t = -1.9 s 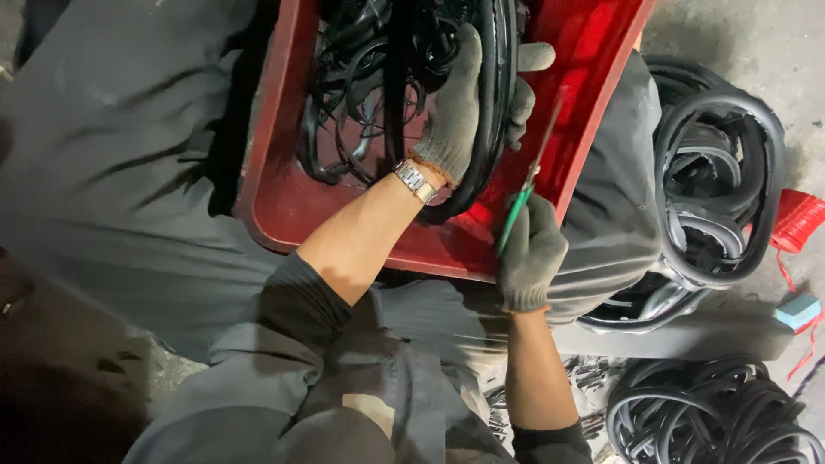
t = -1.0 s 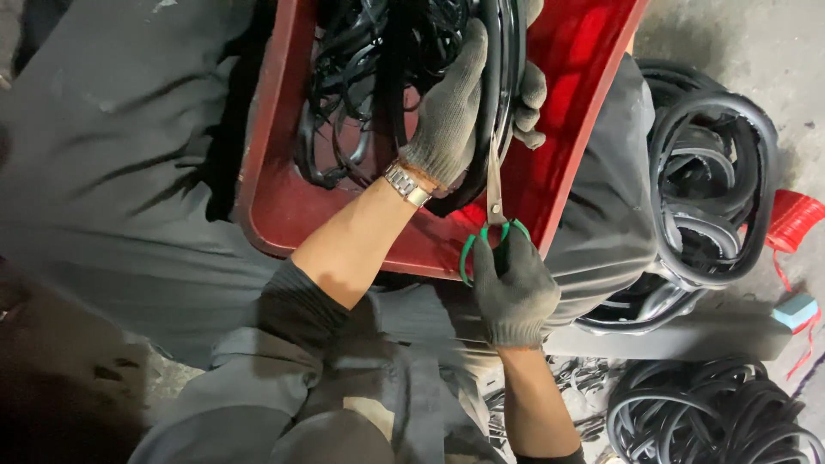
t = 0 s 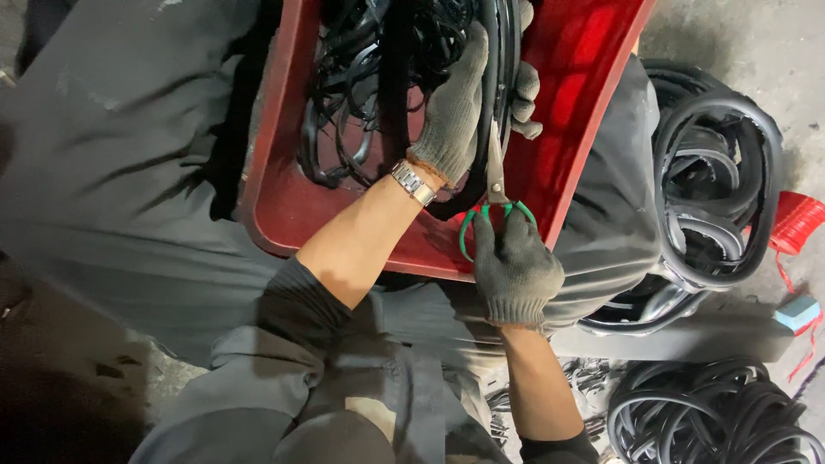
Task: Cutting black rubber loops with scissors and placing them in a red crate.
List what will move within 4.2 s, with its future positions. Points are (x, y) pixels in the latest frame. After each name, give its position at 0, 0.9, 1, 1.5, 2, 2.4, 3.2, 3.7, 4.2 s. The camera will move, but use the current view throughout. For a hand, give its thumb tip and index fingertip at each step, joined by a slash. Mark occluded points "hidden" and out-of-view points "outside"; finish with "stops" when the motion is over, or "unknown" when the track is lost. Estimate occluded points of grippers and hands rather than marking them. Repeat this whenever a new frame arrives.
green-handled scissors: (496, 192) (509, 161) (508, 155) (564, 182) (492, 196) (500, 182) (506, 160) (507, 166) (516, 154)
black rubber loop: (499, 77) (505, 64) (501, 61) (510, 75) (499, 80) (503, 74) (511, 66) stops
left hand: (476, 32)/(525, 12) (489, 41)/(532, 30) (484, 38)/(530, 29) (486, 38)/(541, 30) (476, 43)/(530, 40) (483, 48)/(535, 49) (474, 48)/(541, 52) (479, 54)/(544, 59) (484, 55)/(541, 59)
right hand: (479, 213)/(506, 224) (489, 190)/(516, 194) (492, 185)/(514, 183) (576, 208)/(525, 200) (477, 224)/(506, 207) (480, 204)/(515, 193) (480, 190)/(522, 183) (481, 193)/(526, 185) (494, 182)/(522, 174)

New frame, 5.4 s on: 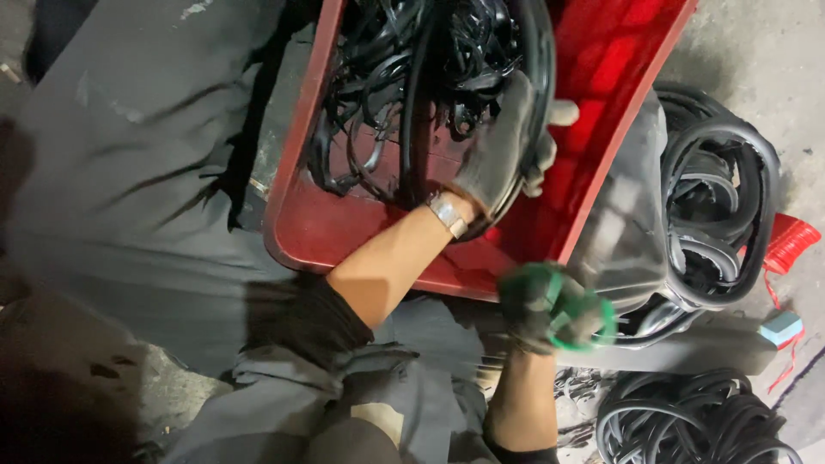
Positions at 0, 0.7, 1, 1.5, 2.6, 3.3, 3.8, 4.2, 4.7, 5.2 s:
green-handled scissors: (571, 307) (564, 190) (574, 197) (515, 181) (504, 227) (499, 215) (501, 210) (496, 206) (501, 192) (500, 182)
black rubber loop: (539, 84) (525, 92) (518, 93) (499, 103) (501, 81) (506, 81) stops
left hand: (523, 73)/(570, 112) (507, 54)/(561, 101) (497, 51)/(553, 88) (466, 32)/(544, 29) (477, 13)/(525, 89) (481, 20)/(529, 87) (487, 18)/(526, 104) (476, 15)/(523, 95) (485, 17)/(533, 79) (488, 30)/(528, 84)
right hand: (595, 244)/(538, 236) (610, 220)/(523, 222) (610, 233)/(531, 229) (482, 206)/(493, 190) (489, 251)/(517, 239) (485, 238)/(512, 231) (484, 233)/(510, 226) (479, 227)/(509, 216) (479, 217)/(513, 208) (478, 207)/(513, 199)

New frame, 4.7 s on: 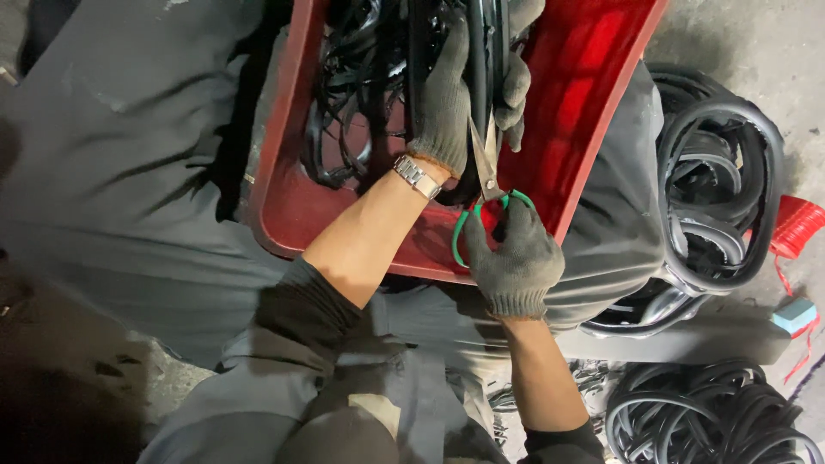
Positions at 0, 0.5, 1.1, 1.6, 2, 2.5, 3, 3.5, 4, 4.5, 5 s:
green-handled scissors: (490, 188) (490, 178) (491, 194) (493, 175) (498, 170) (502, 161) (593, 146) (509, 186) (507, 160) (517, 157) (525, 145)
black rubber loop: (485, 71) (489, 73) (493, 72) (490, 70) (495, 69) (500, 66) (511, 77) (511, 74) (513, 67) (516, 68) (525, 61)
left hand: (459, 14)/(512, 73) (463, 27)/(508, 78) (465, 19)/(512, 81) (461, 24)/(509, 78) (466, 24)/(534, 15) (479, 28)/(535, 41) (480, 43)/(544, 51) (489, 53)/(547, 56) (496, 69)/(545, 60) (501, 72)/(548, 70) (491, 100)/(510, 103)
right hand: (469, 214)/(503, 203) (468, 204)/(503, 194) (471, 217)/(500, 207) (474, 204)/(503, 195) (478, 202)/(509, 190) (481, 192)/(513, 185) (614, 169)/(557, 166) (492, 214)/(514, 203) (482, 188)/(522, 181) (496, 187)/(521, 184) (501, 175)/(527, 173)

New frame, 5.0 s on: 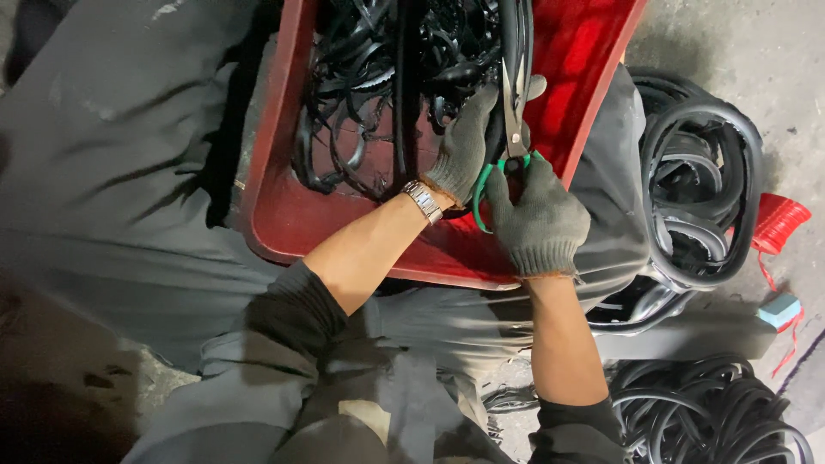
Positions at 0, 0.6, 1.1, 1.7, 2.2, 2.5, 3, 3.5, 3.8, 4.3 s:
green-handled scissors: (516, 142) (566, 125) (481, 178) (483, 218) (479, 215) (478, 215) (480, 205) (483, 192) (486, 189) (491, 180)
black rubber loop: (513, 62) (510, 73) (476, 86) (475, 80) (473, 84) (473, 85) (476, 84) (479, 82) (483, 80) (490, 78)
left hand: (480, 100)/(499, 103) (484, 76)/(532, 89) (437, 14)/(506, 25) (442, 6)/(511, 49) (439, 12)/(510, 48) (442, 10)/(509, 47) (444, 13)/(512, 43) (448, 22)/(515, 54) (458, 28)/(522, 63) (464, 32)/(526, 71)
right hand: (493, 171)/(518, 170) (549, 153)/(545, 150) (473, 201)/(475, 189) (470, 245)/(493, 237) (464, 241)/(487, 238) (464, 242)/(486, 243) (466, 231)/(490, 239) (468, 220)/(493, 220) (472, 215)/(494, 213) (474, 208)/(496, 212)

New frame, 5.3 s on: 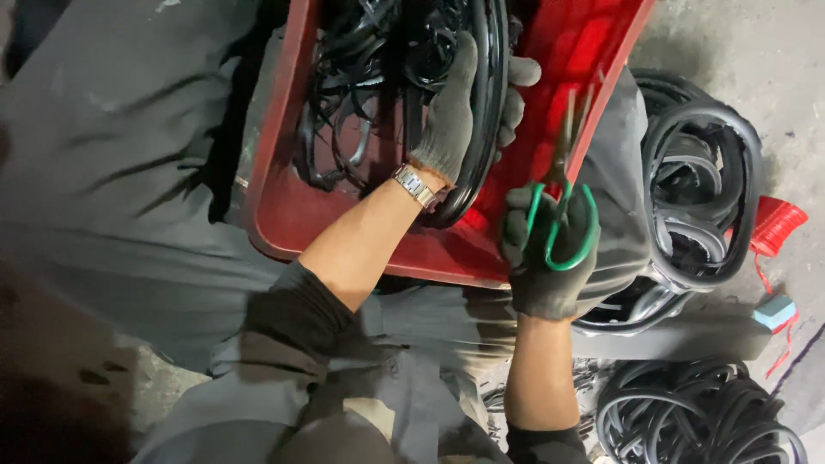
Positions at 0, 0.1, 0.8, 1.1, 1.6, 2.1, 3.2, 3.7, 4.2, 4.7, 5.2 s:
green-handled scissors: (558, 173) (548, 179) (491, 172) (497, 171) (494, 169) (499, 175) (513, 211) (480, 217) (479, 207) (479, 201) (477, 187)
left hand: (456, 40)/(529, 77) (462, 39)/(533, 79) (468, 46)/(532, 81) (473, 46)/(531, 83) (479, 46)/(532, 84) (472, 48)/(527, 89) (457, 7)/(518, 69) (449, 6)/(502, 73) (453, 11)/(500, 79) stops
right hand: (580, 204)/(538, 191) (564, 210)/(520, 199) (470, 201)/(506, 192) (478, 203)/(502, 201) (473, 197)/(511, 187) (490, 206)/(502, 209) (493, 234)/(515, 220) (465, 243)/(489, 232) (465, 232)/(488, 228) (464, 225)/(490, 215) (460, 211)/(490, 199)

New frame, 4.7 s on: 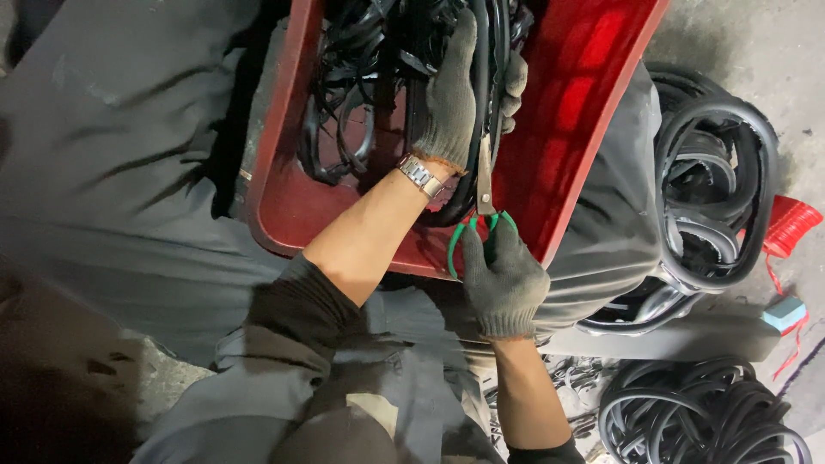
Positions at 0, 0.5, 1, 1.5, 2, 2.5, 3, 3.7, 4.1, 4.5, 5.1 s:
green-handled scissors: (485, 202) (483, 188) (488, 180) (495, 194) (492, 211) (498, 197) (498, 187) (523, 138) (551, 141) (578, 114) (510, 169)
black rubber loop: (490, 80) (485, 79) (489, 76) (488, 79) (490, 80) (501, 80) (502, 75) (506, 73) (515, 70) (512, 73) (476, 83)
left hand: (465, 13)/(512, 78) (459, 13)/(508, 74) (470, 15)/(514, 83) (466, 21)/(512, 77) (469, 24)/(516, 75) (480, 35)/(534, 49) (481, 43)/(529, 38) (489, 48)/(537, 47) (490, 50)/(539, 51) (487, 45)/(538, 52) outside/(508, 38)
right hand: (469, 227)/(496, 218) (465, 213)/(496, 201) (466, 209)/(494, 201) (481, 219)/(502, 205) (476, 237)/(499, 230) (483, 224)/(504, 221) (480, 213)/(507, 208) (514, 170)/(533, 174) (542, 161)/(516, 166) (577, 148)/(559, 131) (480, 205)/(490, 187)

